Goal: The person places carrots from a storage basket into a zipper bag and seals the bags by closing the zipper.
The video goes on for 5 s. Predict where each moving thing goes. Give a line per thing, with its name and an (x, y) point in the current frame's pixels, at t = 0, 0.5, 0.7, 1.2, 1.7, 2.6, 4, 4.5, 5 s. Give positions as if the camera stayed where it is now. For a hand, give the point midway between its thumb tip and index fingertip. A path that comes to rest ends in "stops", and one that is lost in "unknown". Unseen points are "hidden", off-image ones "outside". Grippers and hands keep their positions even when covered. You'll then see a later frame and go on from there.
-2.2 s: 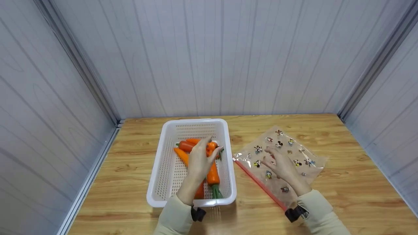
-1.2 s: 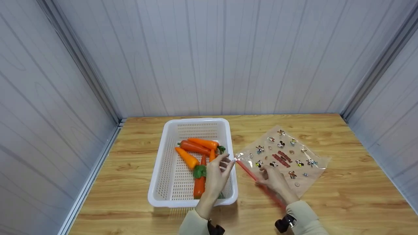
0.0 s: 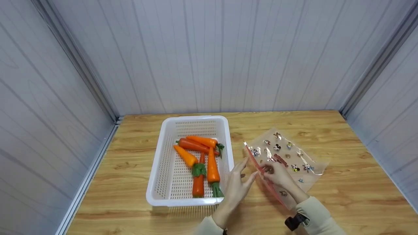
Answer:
clear cartoon-print zipper bag: (282, 164) (276, 166) (274, 167) (278, 170) (274, 173) (275, 173) (273, 174) stops
left hand: (250, 163) (253, 163) (253, 163) (252, 163) (247, 166) (241, 164) (214, 161) (211, 165) (214, 169)
right hand: (260, 169) (257, 168) (257, 168) (257, 166) (269, 162) (286, 157) (276, 160) (275, 161) (273, 163)

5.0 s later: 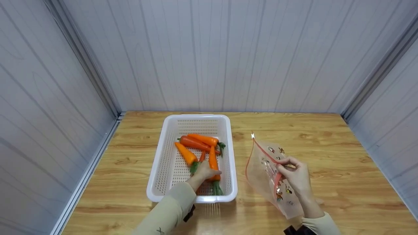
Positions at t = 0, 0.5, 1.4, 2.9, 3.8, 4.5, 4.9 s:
orange carrot with green stalks: (214, 168) (214, 166) (218, 152) (252, 184) (256, 176) (264, 168) (266, 172)
left hand: (215, 168) (214, 169) (215, 152) (251, 186) (255, 179) (258, 160) (257, 160)
right hand: (275, 163) (274, 164) (275, 163) (272, 164) (267, 166) (269, 159) (272, 156)

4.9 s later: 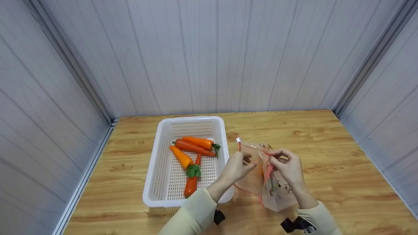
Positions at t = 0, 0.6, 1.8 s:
clear cartoon-print zipper bag: (266, 175) (269, 167) (274, 159)
orange carrot with green stalks: (261, 170) (266, 163) (272, 163)
left hand: (252, 159) (240, 151) (189, 140)
right hand: (266, 154) (275, 146) (287, 131)

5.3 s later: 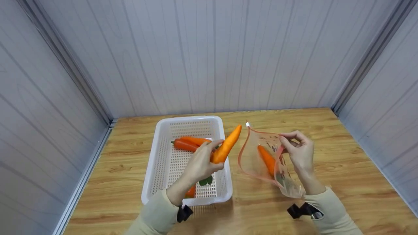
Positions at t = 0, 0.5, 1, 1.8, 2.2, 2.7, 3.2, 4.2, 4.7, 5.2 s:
clear cartoon-print zipper bag: (271, 161) (269, 164) (266, 167) stops
light orange carrot with broad green leaves: (223, 149) (242, 159) (253, 159) (259, 178) stops
dark orange carrot with short stem: (191, 190) (191, 190) (191, 190) (191, 190) (191, 190) (191, 190) (191, 190) (190, 176) stops
left hand: (222, 151) (238, 163) (247, 163) (260, 160) (257, 157) (233, 160) (208, 165) (190, 176) (191, 183) (190, 177)
right hand: (278, 135) (273, 139) (268, 142) stops

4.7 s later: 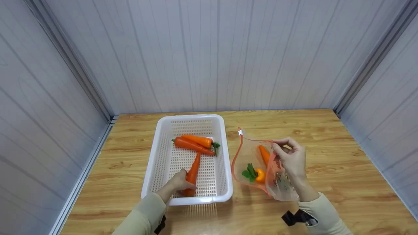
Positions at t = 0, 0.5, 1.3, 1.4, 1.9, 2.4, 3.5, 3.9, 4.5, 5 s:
dark orange carrot with short stem: (192, 176) (193, 174) (206, 170) (208, 170) (220, 174) (235, 179) (258, 163) (260, 167) stops
left hand: (191, 181) (190, 175) (203, 172) (204, 173) (210, 180) (224, 185) (252, 169) (255, 160) (253, 157) (241, 145)

